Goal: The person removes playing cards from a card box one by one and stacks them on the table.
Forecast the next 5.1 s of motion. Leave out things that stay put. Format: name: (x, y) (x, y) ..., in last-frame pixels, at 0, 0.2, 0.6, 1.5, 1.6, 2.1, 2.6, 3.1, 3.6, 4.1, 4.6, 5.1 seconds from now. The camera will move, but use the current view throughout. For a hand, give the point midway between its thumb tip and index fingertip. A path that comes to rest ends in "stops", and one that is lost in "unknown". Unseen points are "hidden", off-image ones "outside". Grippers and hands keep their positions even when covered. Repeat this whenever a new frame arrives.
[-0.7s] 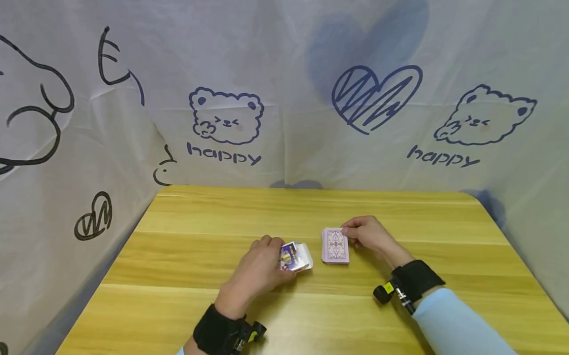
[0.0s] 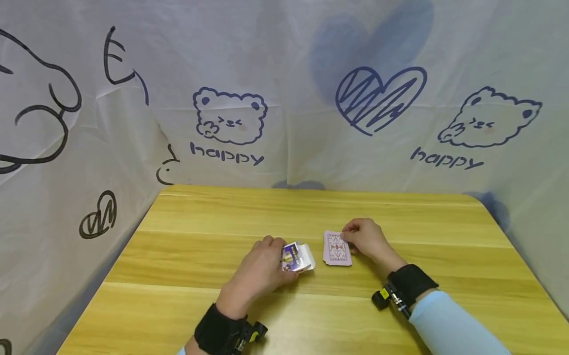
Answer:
pink-backed playing card: hidden hidden hidden hidden hidden (310, 261) (309, 257) (307, 253) (307, 248) (315, 242) (346, 235) (341, 244)
left hand: (288, 256) (288, 256) (288, 256) (295, 261) (295, 263) (296, 265) (295, 262) (293, 258) (289, 254) stops
right hand: (337, 231) (337, 231) (341, 227) (311, 256) (311, 258) (309, 265) (313, 258) (313, 253) (314, 251) (327, 237) (351, 221) (340, 227)

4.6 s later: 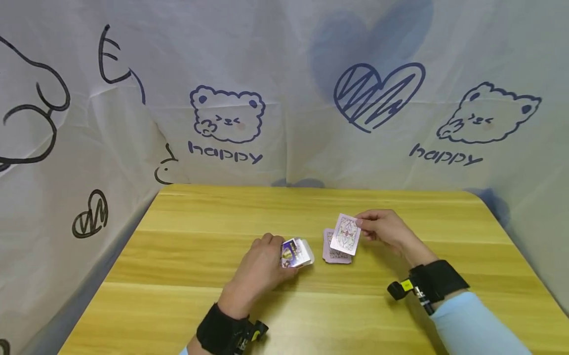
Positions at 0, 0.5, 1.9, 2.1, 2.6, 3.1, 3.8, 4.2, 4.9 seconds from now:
pink-backed playing card: (346, 234) (341, 242) (336, 245) (336, 246) (334, 239) stops
pink-backed playing card: hidden hidden hidden hidden hidden (308, 252) (310, 252) (308, 249) (315, 241)
right hand: (350, 219) (339, 225) (336, 228) (337, 225) (323, 237) (308, 252) (315, 252) (313, 251) (326, 234)

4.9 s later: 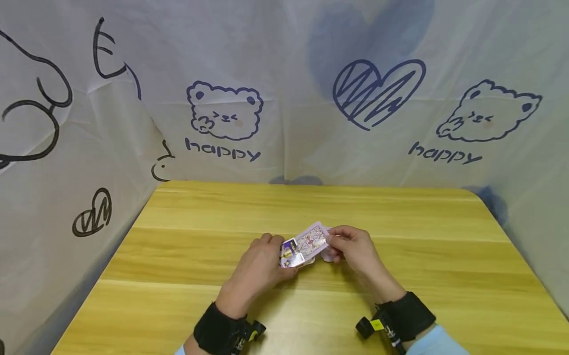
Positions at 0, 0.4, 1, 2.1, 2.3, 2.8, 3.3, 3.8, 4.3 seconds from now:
pink-backed playing card: (312, 241) (344, 240) (339, 243) (334, 244) stops
right hand: (324, 232) (345, 221) (336, 226) (336, 227) (335, 228) (338, 225) (323, 240) (308, 259) (309, 263)

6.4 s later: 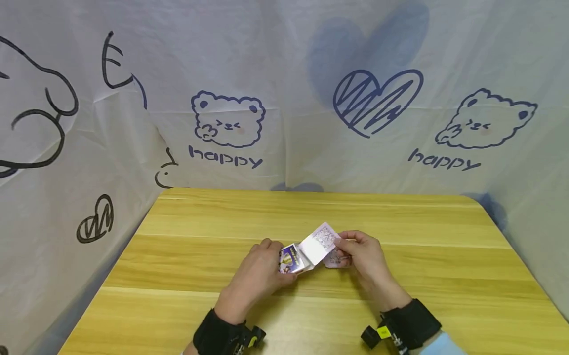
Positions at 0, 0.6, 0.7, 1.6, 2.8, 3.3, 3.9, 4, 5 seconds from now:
playing card box: (290, 259) (292, 261) (292, 261) (293, 262) (292, 262) (296, 265) (300, 268) (301, 269) (293, 260)
pink-backed playing card: (320, 244) (342, 247) (341, 247) (339, 250) (334, 248) stops
left hand: (287, 259) (289, 260) (289, 260) (289, 260) (289, 260) (292, 263) (296, 268) (296, 268) (289, 260)
right hand: (332, 235) (342, 227) (340, 228) (337, 231) (338, 229) (312, 254) (309, 267) (309, 267) (313, 252)

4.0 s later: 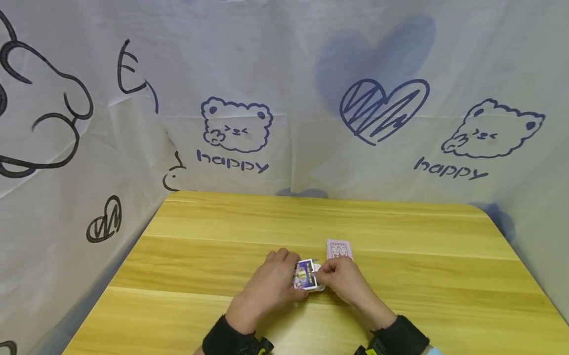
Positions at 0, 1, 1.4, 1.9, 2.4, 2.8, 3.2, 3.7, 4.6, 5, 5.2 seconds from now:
playing card box: (305, 274) (298, 265) (298, 264) (298, 264) (300, 266) (300, 266) (299, 266) (298, 266) (301, 269) (302, 270) (305, 274)
pink-backed playing card: hidden (311, 257) (314, 254) (342, 242) (347, 252) (345, 253) (342, 255) (343, 255) (343, 246) stops
right hand: (314, 273) (318, 257) (322, 254) (350, 230) (343, 234) (341, 234) (340, 237) (339, 238) (316, 256) (310, 265) (314, 272)

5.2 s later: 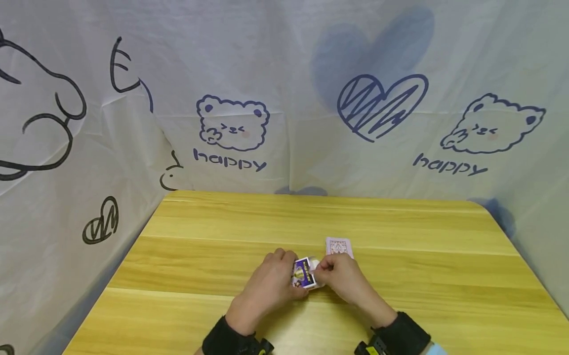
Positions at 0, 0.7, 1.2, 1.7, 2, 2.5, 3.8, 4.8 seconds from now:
playing card box: (303, 273) (301, 270) (302, 271) (298, 265) stops
pink-backed playing card: hidden (312, 266) (313, 265) (309, 259) (313, 254) (344, 242) (340, 254) (340, 255)
left hand: (299, 273) (296, 269) (297, 270) (293, 265) stops
right hand: (313, 271) (314, 265) (313, 267) (313, 263) (322, 249) (350, 227) (339, 237) (333, 234)

